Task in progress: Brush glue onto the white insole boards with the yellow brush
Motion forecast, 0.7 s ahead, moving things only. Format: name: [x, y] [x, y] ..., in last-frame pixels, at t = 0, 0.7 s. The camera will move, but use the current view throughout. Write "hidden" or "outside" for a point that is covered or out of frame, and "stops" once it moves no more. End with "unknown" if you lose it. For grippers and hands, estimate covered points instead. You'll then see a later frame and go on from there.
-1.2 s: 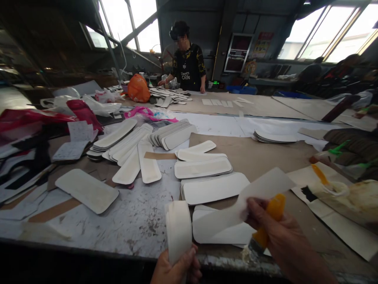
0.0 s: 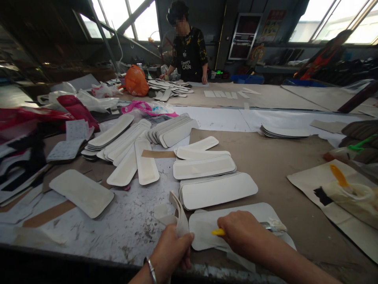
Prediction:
yellow glue brush: [245, 230] [237, 228]
white insole board: [234, 226] [237, 235]

